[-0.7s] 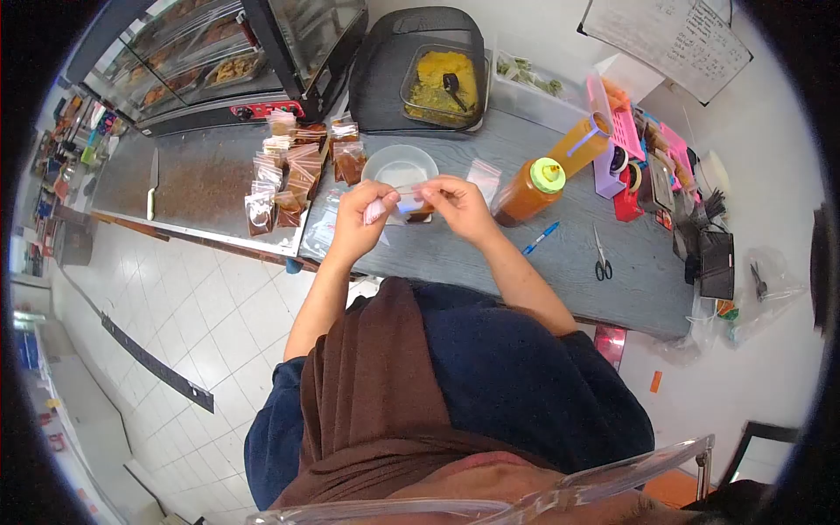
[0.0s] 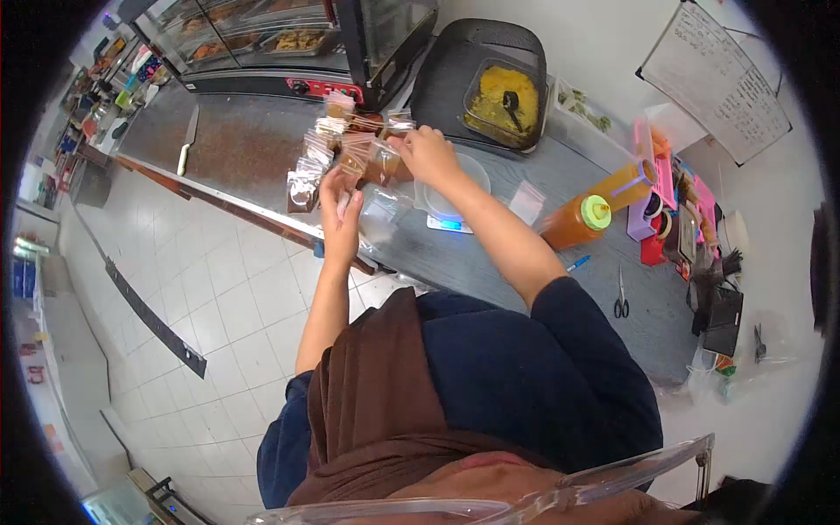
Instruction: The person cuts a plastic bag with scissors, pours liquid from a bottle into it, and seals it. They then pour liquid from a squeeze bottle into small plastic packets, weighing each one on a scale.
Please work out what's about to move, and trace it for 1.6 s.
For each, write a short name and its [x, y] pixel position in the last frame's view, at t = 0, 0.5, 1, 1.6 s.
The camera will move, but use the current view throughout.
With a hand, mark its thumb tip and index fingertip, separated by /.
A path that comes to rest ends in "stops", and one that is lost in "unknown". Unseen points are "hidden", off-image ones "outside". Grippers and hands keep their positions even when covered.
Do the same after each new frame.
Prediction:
small packet of brown sauce: [386, 157] [406, 161] stops
bunch of small empty zip bags: [344, 202] [428, 225] [491, 248] [520, 273]
left hand: [364, 195]/[345, 170] [436, 229]/[449, 204] [507, 251]/[503, 243] [528, 273]/[545, 250]
right hand: [385, 155]/[402, 155] [450, 226]/[452, 217] [507, 253]/[511, 251] [526, 268]/[533, 249]

